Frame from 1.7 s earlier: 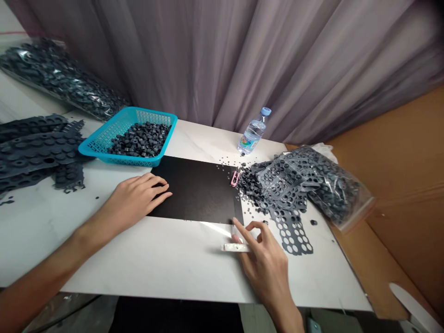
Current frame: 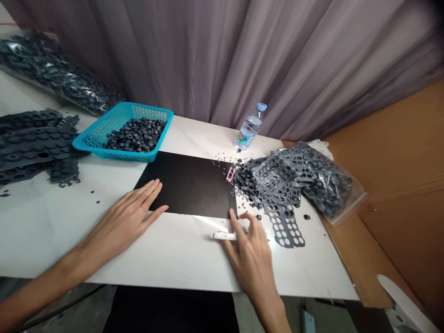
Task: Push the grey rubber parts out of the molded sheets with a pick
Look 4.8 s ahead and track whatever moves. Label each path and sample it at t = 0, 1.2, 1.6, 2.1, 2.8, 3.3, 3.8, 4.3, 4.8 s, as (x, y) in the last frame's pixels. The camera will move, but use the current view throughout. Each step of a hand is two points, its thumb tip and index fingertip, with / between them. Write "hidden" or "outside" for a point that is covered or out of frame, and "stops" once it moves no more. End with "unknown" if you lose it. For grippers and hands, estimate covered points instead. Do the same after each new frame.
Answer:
white pick tool: (225, 236) (232, 251) (229, 252) (301, 258) (277, 276) (271, 277) (263, 222) (264, 222) (228, 179)
left hand: (167, 210)/(165, 182) (205, 219)/(196, 187) (206, 213)/(202, 184) (254, 242)/(254, 206) (236, 234)/(243, 204) (232, 231)/(240, 211) (232, 228)/(240, 209) (232, 231)/(241, 208) (236, 237)/(241, 212)
right hand: (226, 235)/(230, 209) (233, 243)/(236, 214) (228, 243)/(232, 215) (295, 243)/(301, 233) (268, 257)/(269, 257) (266, 251)/(267, 258) (266, 208)/(266, 211) (260, 209)/(263, 202) (229, 169)/(233, 171)

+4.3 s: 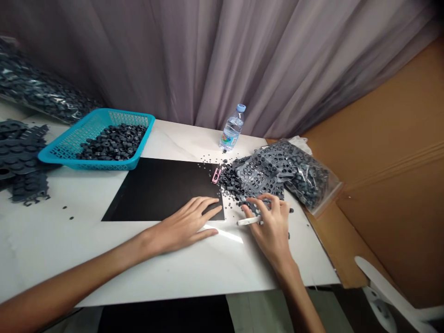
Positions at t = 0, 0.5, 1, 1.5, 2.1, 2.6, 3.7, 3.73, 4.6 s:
white pick tool: (250, 220) (213, 181) (212, 181) (225, 167) (236, 163) (228, 165) (214, 169) (222, 169) (230, 185)
left hand: (218, 233)/(226, 209) (222, 239)/(227, 213) (227, 238)/(223, 220) (218, 210)/(224, 197) (223, 220)/(233, 208) (196, 181)/(216, 191) (192, 171)/(207, 191) (193, 173)/(200, 190) (153, 167)/(167, 164)
right hand: (245, 208)/(248, 201) (213, 172)/(218, 173) (215, 182)/(214, 180) (222, 179)/(228, 169) (234, 176)/(239, 171) (225, 171)/(229, 169) (210, 176)/(219, 169) (215, 174)/(225, 168) (239, 178)/(231, 158)

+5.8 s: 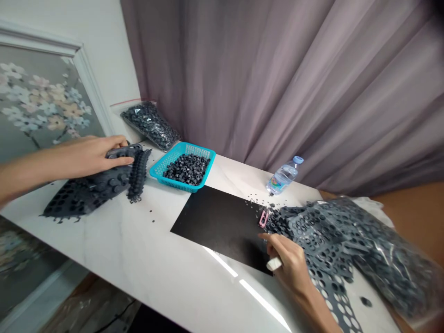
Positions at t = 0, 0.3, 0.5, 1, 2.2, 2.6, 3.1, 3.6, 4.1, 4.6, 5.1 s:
white pick tool: (274, 263) (274, 260) (273, 261) (235, 293) (271, 262) (265, 266) (266, 271) (260, 266) (260, 267) (255, 276) (254, 276)
grey molded rubber sheet with round studs: (97, 174) (169, 208) (226, 234) (215, 236) (219, 220) (222, 217) (222, 211) (222, 207) stops
right hand: (271, 244)/(260, 239) (269, 244)/(258, 237) (267, 243)/(254, 235) (223, 270)/(222, 249) (250, 243)/(243, 249) (240, 248)/(239, 246) (240, 250)/(238, 246) (238, 247)/(235, 243) (238, 247)/(234, 245) (236, 246)/(232, 238) (242, 240)/(238, 226)

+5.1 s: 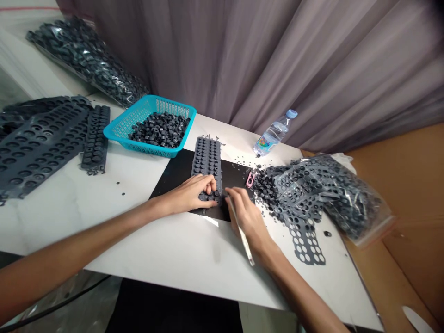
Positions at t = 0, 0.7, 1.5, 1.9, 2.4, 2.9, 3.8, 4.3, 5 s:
white pick tool: (241, 231) (248, 227) (236, 237) (250, 224) (246, 228) (239, 237) (242, 227) (241, 228) (232, 233)
left hand: (218, 204)/(214, 193) (218, 202)/(212, 195) (218, 203)/(213, 195) (218, 203)/(213, 194) (218, 203)/(213, 195) (219, 203)/(214, 195) (212, 202)/(207, 199) stops
right hand: (229, 202)/(224, 189) (227, 209)/(221, 208) (224, 203)/(221, 194) (228, 207)/(225, 202) (222, 208)/(221, 205) (221, 207)/(219, 198) (220, 210)/(215, 206) (218, 208)/(216, 205) (223, 200)/(222, 189)

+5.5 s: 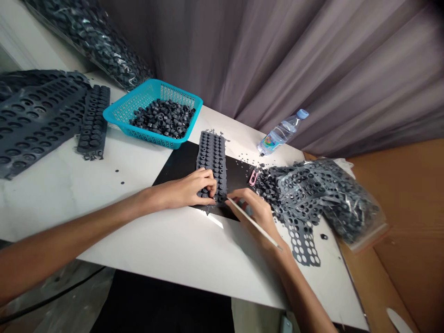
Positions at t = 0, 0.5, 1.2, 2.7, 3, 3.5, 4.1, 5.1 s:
white pick tool: (254, 223) (248, 229) (252, 226) (264, 217) (251, 233) (243, 239) (249, 219) (252, 230)
left hand: (217, 201)/(212, 198) (217, 202)/(212, 199) (219, 203)/(212, 200) (217, 205)/(209, 202) (217, 205)/(211, 200) (216, 204)/(211, 200) (217, 206)/(210, 200) (213, 210)/(219, 197)
right hand: (233, 202)/(230, 199) (224, 208)/(219, 204) (238, 195)/(237, 185) (247, 192)/(245, 185) (227, 210)/(222, 206) (222, 208)/(218, 199) (243, 191)/(244, 182) (228, 209)/(223, 206)

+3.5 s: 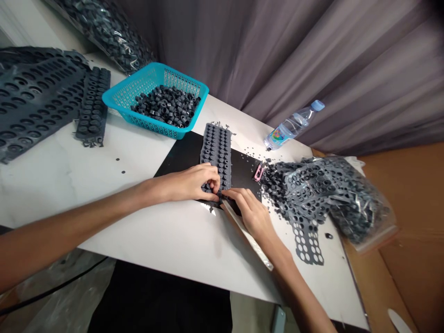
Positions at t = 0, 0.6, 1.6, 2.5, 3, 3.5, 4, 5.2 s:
white pick tool: (248, 235) (253, 215) (257, 226) (254, 230) (253, 230) (256, 226) (246, 237) (254, 230)
left hand: (221, 199)/(215, 194) (221, 201)/(214, 194) (217, 205)/(223, 191) (217, 206)/(222, 191) (219, 207)/(223, 191) (218, 206)/(223, 192) (219, 207)/(223, 187) (214, 192)/(213, 195)
right hand: (227, 203)/(223, 194) (249, 186)/(250, 176) (233, 204)/(228, 200) (229, 202)/(226, 196) (230, 201)/(227, 193) (230, 204)/(228, 201) (227, 203)/(223, 193) (227, 206)/(223, 203)

